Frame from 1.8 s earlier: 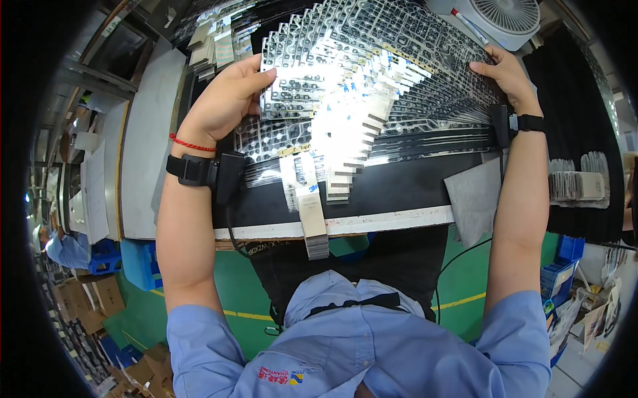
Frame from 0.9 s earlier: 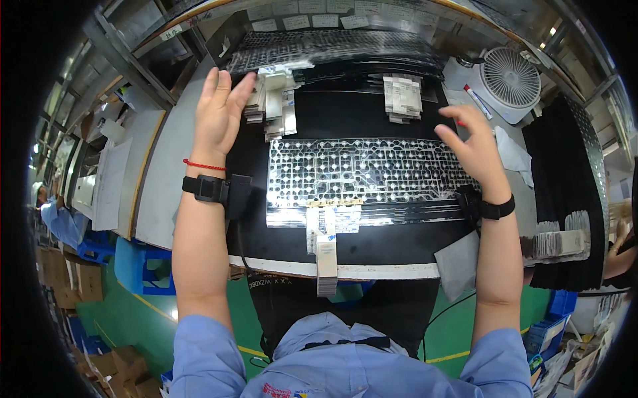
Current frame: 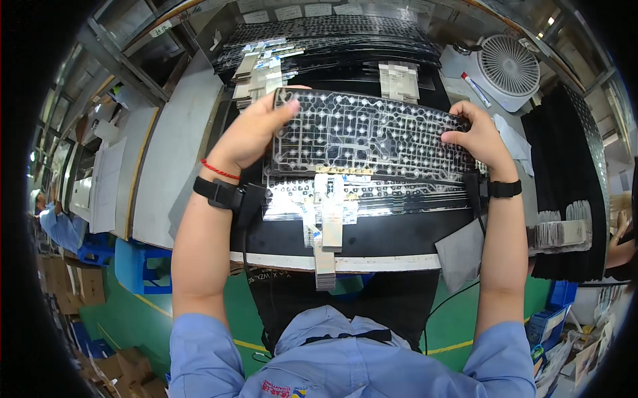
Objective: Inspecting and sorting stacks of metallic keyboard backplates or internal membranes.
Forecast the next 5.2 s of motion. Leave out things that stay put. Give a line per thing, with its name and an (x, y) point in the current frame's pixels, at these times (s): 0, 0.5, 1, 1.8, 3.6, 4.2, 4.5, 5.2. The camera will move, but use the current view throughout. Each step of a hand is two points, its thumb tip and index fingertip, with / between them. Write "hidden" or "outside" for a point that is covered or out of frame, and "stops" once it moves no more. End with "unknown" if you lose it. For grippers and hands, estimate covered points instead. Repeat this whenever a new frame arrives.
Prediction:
bunch of keyboard membranes with ribbon tails: (371, 134) (379, 135) (378, 127) (402, 128) (382, 144) (387, 144) (388, 142) (389, 139)
left hand: (295, 101)/(307, 93) (332, 132)/(293, 79) (334, 127)/(290, 83) (290, 97)/(298, 101) (308, 113)/(321, 101) (313, 111)/(319, 102) (311, 112)/(318, 95) (311, 113)/(321, 95)
right hand: (441, 140)/(448, 122) (428, 132)/(433, 123) (429, 123)/(436, 117) (446, 125)/(450, 119) (428, 139)/(427, 119) (430, 138)/(431, 122) (433, 138)/(435, 122) (435, 135)/(436, 116)

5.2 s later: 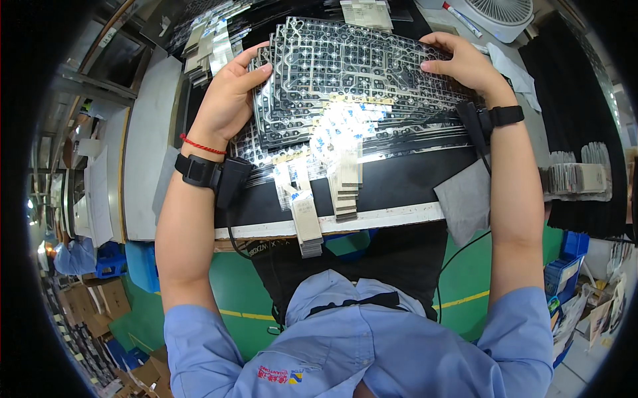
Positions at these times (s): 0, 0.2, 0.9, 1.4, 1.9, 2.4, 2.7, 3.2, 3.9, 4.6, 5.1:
left hand: (268, 65)/(279, 45) (270, 64)/(279, 47) (274, 65)/(282, 54) (268, 63)/(277, 61) (274, 67)/(279, 61) (271, 69)/(285, 53) (272, 67)/(286, 54) (269, 70)/(285, 54) (265, 60)/(282, 49) stops
right hand: (420, 67)/(419, 48) (418, 68)/(420, 46) (423, 67)/(430, 55) (425, 65)/(432, 51) (429, 67)/(435, 54) (432, 66)/(436, 52) (436, 65)/(437, 49) (421, 67)/(425, 51) (425, 65)/(428, 54) (432, 63)/(435, 52) (435, 64)/(438, 51)

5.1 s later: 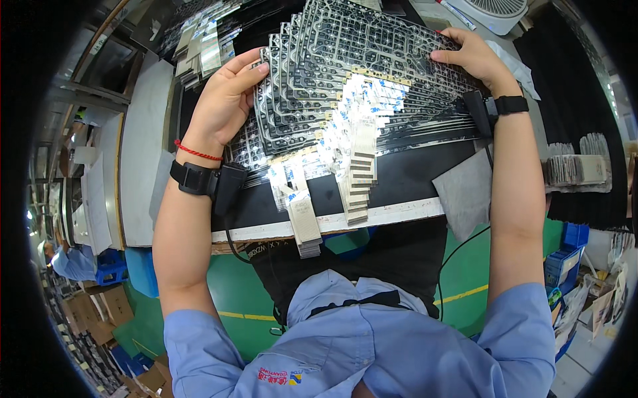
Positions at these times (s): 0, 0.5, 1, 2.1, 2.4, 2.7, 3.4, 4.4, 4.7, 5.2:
bunch of keyboard membranes with ribbon tails: (371, 65) (373, 61) (376, 59) outside stops
bunch of keyboard membranes with ribbon tails: hidden hidden hidden (340, 106) (337, 107) (333, 102) (352, 79) (353, 83) (358, 80) (360, 79)
left hand: (264, 64)/(270, 48) (259, 60)/(270, 49) (259, 55)/(275, 61) (140, 58)/(148, 52) (148, 58)/(154, 47) (171, 48)/(190, 36) (301, 94)/(240, 40) (259, 60)/(276, 43) (260, 58)/(276, 46) (273, 66)/(284, 47)
right hand: (431, 56)/(433, 44) (435, 53)/(438, 44) (439, 53)/(441, 45) (403, 62)/(400, 39) (406, 92)/(398, 60) (407, 86)/(404, 54) (414, 64)/(416, 50) (416, 71)/(413, 56) (416, 72)/(410, 52) (409, 72)/(403, 51)

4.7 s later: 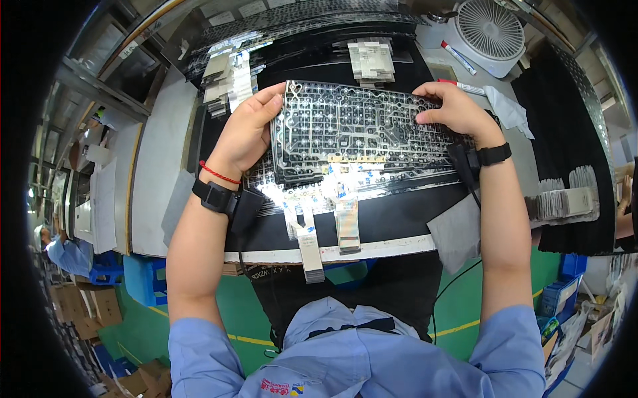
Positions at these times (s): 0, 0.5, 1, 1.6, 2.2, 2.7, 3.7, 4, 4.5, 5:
bunch of keyboard membranes with ribbon tails: (366, 125) (368, 124) (370, 126) (369, 126) (373, 120) (372, 118) (376, 113) (377, 112) (379, 106) (377, 94)
left hand: (281, 98)/(296, 87) (293, 107)/(303, 89) (299, 106)/(300, 94) (300, 111)/(304, 94) (290, 107)/(300, 89) (287, 105)/(298, 89) (286, 101)/(294, 85) (285, 102)/(294, 87) (283, 96)/(295, 87) (286, 103)/(302, 97)
right hand: (418, 119)/(414, 99) (412, 119)/(407, 98) (408, 116)/(406, 101) (405, 116)/(404, 100) (412, 111)/(411, 97) (413, 114)/(411, 86) (422, 110)/(426, 96) (424, 110)/(428, 96) (427, 105)/(431, 93) (431, 100)/(436, 91)

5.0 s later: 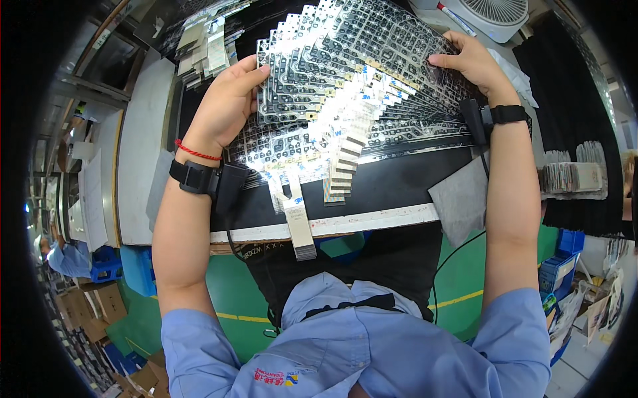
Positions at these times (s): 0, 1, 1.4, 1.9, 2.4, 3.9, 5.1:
bunch of keyboard membranes with ribbon tails: (369, 56) (354, 74) outside outside stops
bunch of keyboard membranes with ribbon tails: hidden (355, 147) (355, 147) (334, 119) (330, 122) (335, 108) (346, 83)
left hand: (268, 66)/(286, 60) (276, 60)/(283, 50) (141, 58)/(159, 44) (152, 57)/(151, 51) (181, 46)/(189, 35) (215, 218)/(207, 187) (223, 129)/(230, 115)
right hand: (429, 61)/(434, 52) (398, 61)/(398, 25) (417, 35)/(420, 19) (400, 111)/(398, 73) (401, 112)/(404, 73) (409, 102)/(412, 74) (422, 79)/(425, 49)

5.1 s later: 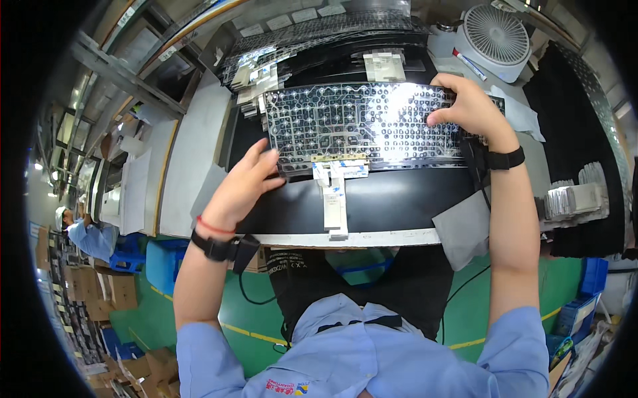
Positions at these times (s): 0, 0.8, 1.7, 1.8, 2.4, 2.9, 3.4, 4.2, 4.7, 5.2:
bunch of keyboard membranes with ribbon tails: (367, 125) (387, 141) (386, 132) (386, 132) (389, 132) (389, 133) (390, 133) (388, 142) (386, 143) (377, 139)
single keyboard membrane with ribbon tail: hidden hidden hidden hidden hidden hidden (403, 131) (403, 139) (398, 141) (422, 133)
left hand: (271, 152)/(277, 143) (324, 113)/(335, 96) (325, 108)/(331, 91) (324, 110)/(331, 92) (319, 102)/(325, 93) (321, 102)/(328, 93) (321, 104)/(329, 95) (327, 119)/(334, 101) (329, 116)/(341, 105) (319, 112)/(331, 100)
right hand: (432, 122)/(435, 96) (419, 139)/(416, 111) (423, 128)/(412, 101) (423, 127)/(414, 102) (421, 112)/(416, 98) (424, 110)/(418, 101) (424, 109)/(415, 100) (421, 112)/(413, 106) (413, 114)/(416, 109) (436, 104)/(436, 104)

